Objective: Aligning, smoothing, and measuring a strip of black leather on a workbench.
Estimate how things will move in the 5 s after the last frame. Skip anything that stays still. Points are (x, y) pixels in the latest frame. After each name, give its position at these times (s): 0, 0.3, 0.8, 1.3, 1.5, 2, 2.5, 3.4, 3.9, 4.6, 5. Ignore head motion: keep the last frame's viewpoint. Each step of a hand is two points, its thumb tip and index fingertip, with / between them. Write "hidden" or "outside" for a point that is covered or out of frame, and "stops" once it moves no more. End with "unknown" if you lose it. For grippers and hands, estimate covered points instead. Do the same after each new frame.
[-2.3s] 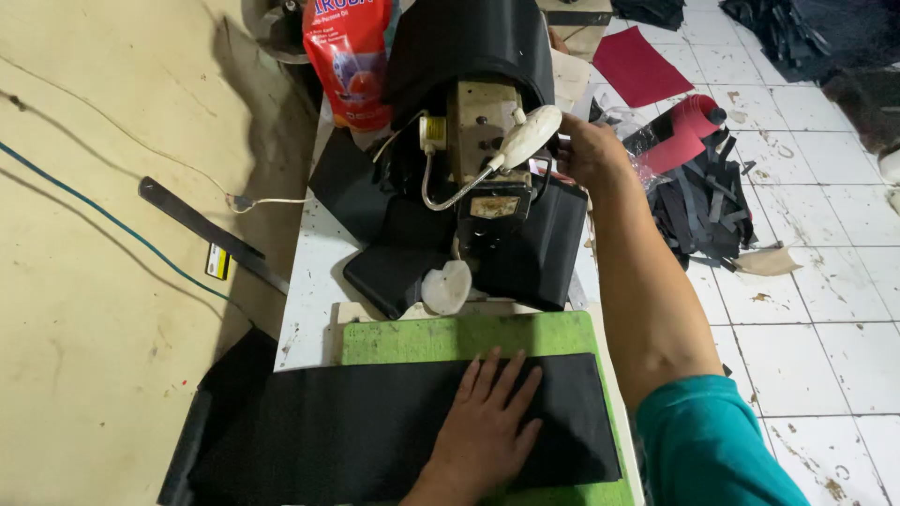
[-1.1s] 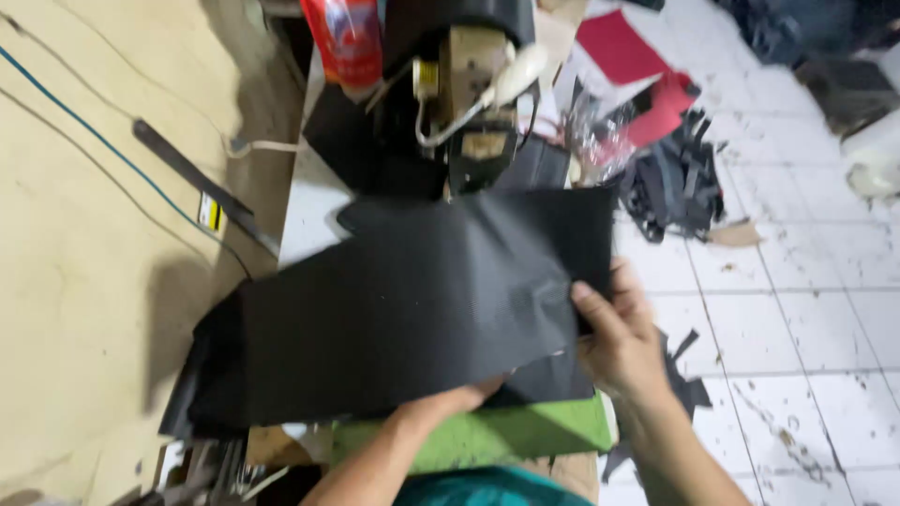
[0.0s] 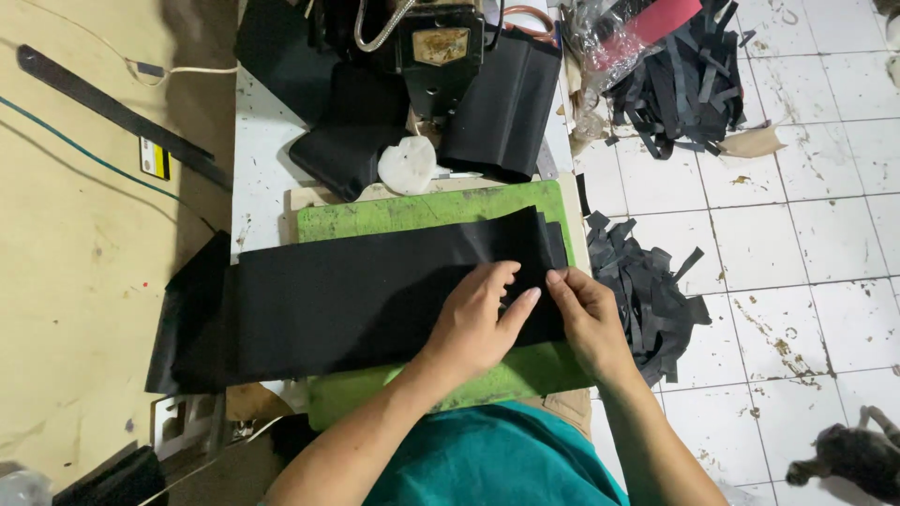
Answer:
black leather strip: (394, 298) (387, 301) (316, 302) (400, 297) (398, 295) (380, 283) (300, 311) (357, 314) (347, 313) (367, 310) (373, 308)
left hand: (532, 294)/(513, 269) (546, 288)/(514, 274) (70, 354)/(38, 355) (539, 385)/(558, 334) (494, 351)/(522, 344) (246, 314)/(260, 279) unknown
right hand: (552, 276)/(537, 295) (542, 292)/(532, 296) (548, 292)/(547, 300) (593, 279)/(584, 284) (590, 281)/(582, 285) (573, 287)/(567, 298) (549, 303)/(554, 281) (556, 312)/(548, 273) stops

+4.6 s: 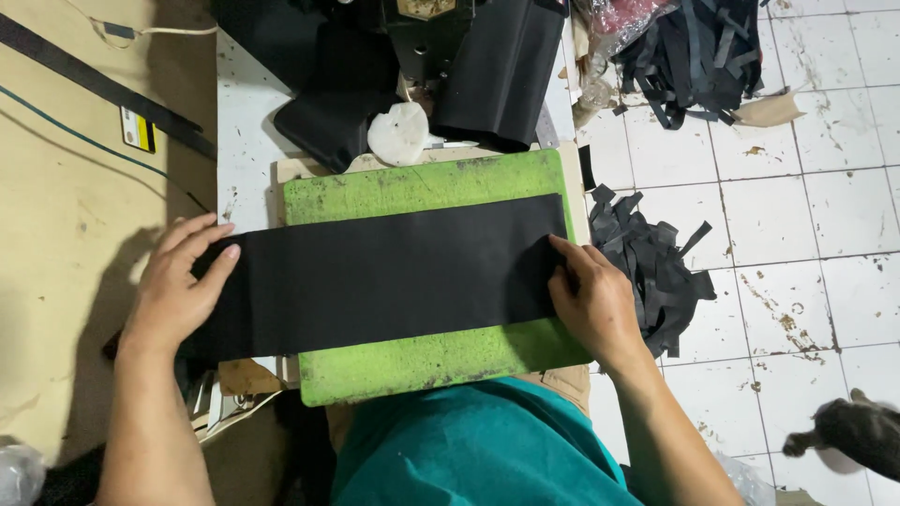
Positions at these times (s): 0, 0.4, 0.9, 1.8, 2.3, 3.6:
black leather strip: (366, 281) (371, 279) (369, 278) (363, 281) (363, 280) (341, 284)
left hand: (234, 255)/(232, 234) (269, 257)/(246, 230) (281, 264)/(263, 218) (308, 257)/(281, 226) (306, 256)/(278, 227) (482, 277)/(480, 233)
right hand: (563, 279)/(555, 239) (561, 278)/(553, 239) (561, 274)/(556, 235) (550, 268)/(564, 231) (548, 258)/(568, 220) (568, 120)/(567, 102)

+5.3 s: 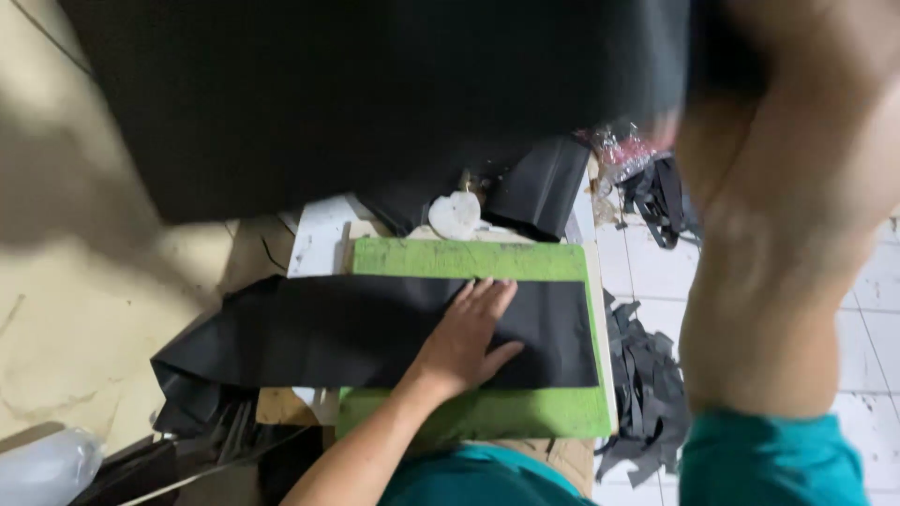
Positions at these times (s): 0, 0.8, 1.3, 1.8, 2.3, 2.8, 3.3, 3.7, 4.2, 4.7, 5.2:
black leather strip: (394, 84) (422, 321) (423, 338) (416, 318) (412, 323) (418, 322) (417, 323) (417, 324) (371, 315) (395, 325) (395, 328)
left hand: (518, 346)/(512, 283) (463, 394)/(448, 386) (401, 435)/(394, 417) (286, 359)/(258, 332) (506, 355)/(492, 324) (566, 342)/(540, 337) (559, 352)/(540, 338) (543, 349)/(533, 349) (448, 374)/(422, 330) (398, 286)/(381, 270) (595, 485)/(592, 428)
right hand: outside (559, 337)/(584, 306) (563, 343)/(565, 333) (565, 340)/(565, 342) (562, 334)/(555, 340) (567, 337)/(556, 340) (566, 331)/(554, 338) (560, 337)/(556, 338) (575, 331)/(571, 336) (577, 334)/(574, 342) (584, 339)/(577, 341)

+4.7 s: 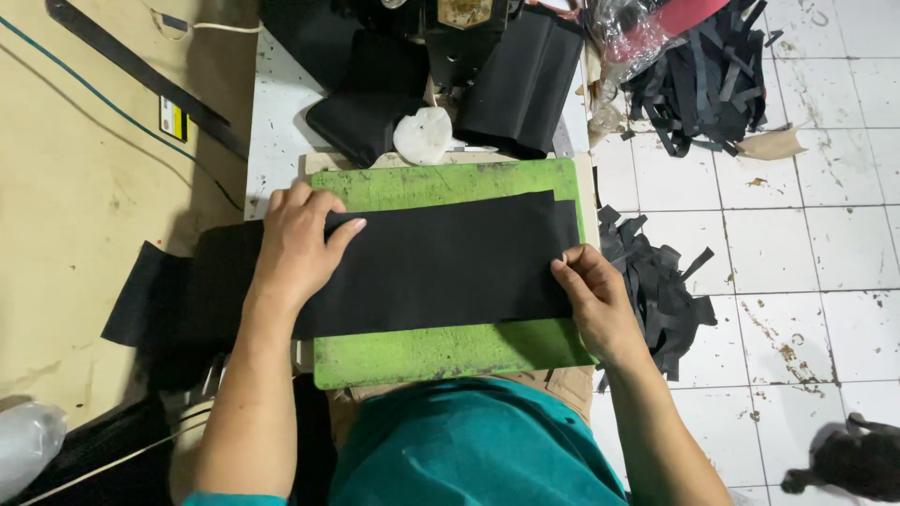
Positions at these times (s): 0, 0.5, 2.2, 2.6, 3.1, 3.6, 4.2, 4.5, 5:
black leather strip: (359, 271) (357, 274) (324, 285) (343, 288) (350, 285) (357, 278) stops
left hand: (361, 229)/(340, 214) (562, 418)/(570, 359) (68, 321)/(25, 325) (157, 324)/(137, 363) (278, 366)/(234, 251) (307, 356)/(270, 229) (470, 265)/(451, 211) (463, 260)/(452, 216) (456, 257)/(453, 216)
right hand: (555, 263)/(552, 272) (561, 268)/(555, 271) (575, 282)/(581, 254) (577, 284)/(580, 259) (577, 282)/(580, 261) (578, 281)/(581, 262) (575, 281)/(583, 276) (576, 284)/(583, 275) (578, 289)/(579, 279)

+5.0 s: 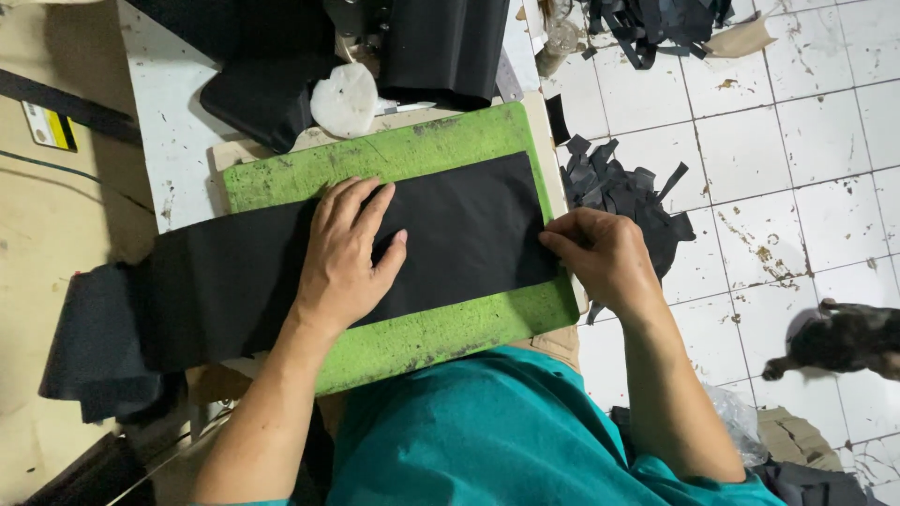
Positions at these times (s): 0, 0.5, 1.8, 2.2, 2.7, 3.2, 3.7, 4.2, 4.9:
black leather strip: (298, 274) (293, 279) (310, 282) (301, 279) (303, 272) (316, 274) (304, 285) (316, 284) (307, 285)
left hand: (406, 233)/(394, 186) (401, 234)/(394, 188) (233, 368)/(220, 368) (220, 363)/(180, 338) (201, 227)/(201, 195) (239, 242)/(218, 215) (490, 263)/(495, 218) (485, 267)/(495, 218) (493, 267)/(489, 216)
right hand: (545, 246)/(546, 234) (544, 252)/(541, 235) (569, 263)/(565, 240) (577, 254)/(572, 235) (577, 249)/(574, 229) (570, 249)/(565, 227) (542, 252)/(543, 232) (547, 226)/(546, 201) (531, 237)/(546, 248)

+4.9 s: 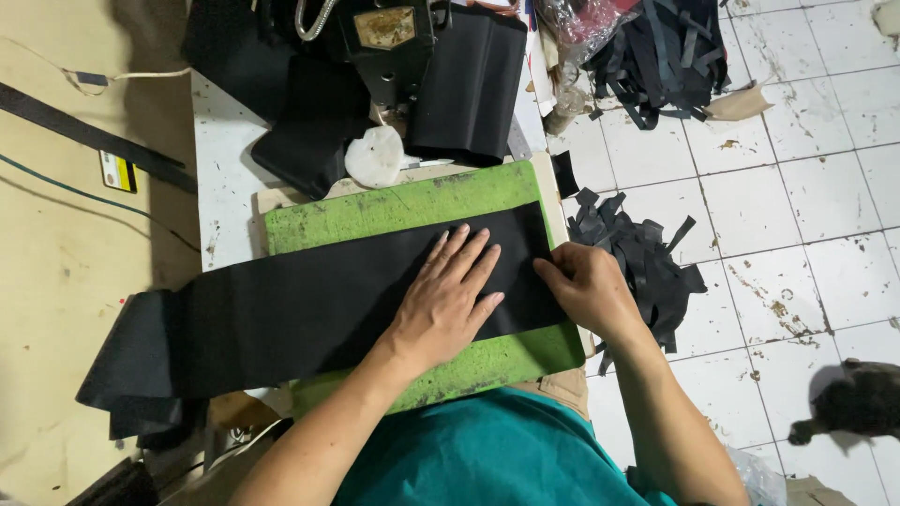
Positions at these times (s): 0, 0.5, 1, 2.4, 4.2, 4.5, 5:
black leather strip: (330, 306) (297, 317) (236, 323) stops
black leather strip: hidden hidden hidden outside outside (460, 209) (434, 256)
left hand: (501, 294)/(498, 247) (495, 294)/(494, 243) (497, 296)/(493, 242) (504, 294)/(501, 238) (508, 292)/(503, 233) (512, 290)/(504, 271) (379, 295)/(369, 270)
right hand: (537, 268)/(552, 279) (501, 268)/(502, 218) (538, 37)/(523, 38) outside outside (626, 165)/(631, 146) (576, 251)/(569, 236)

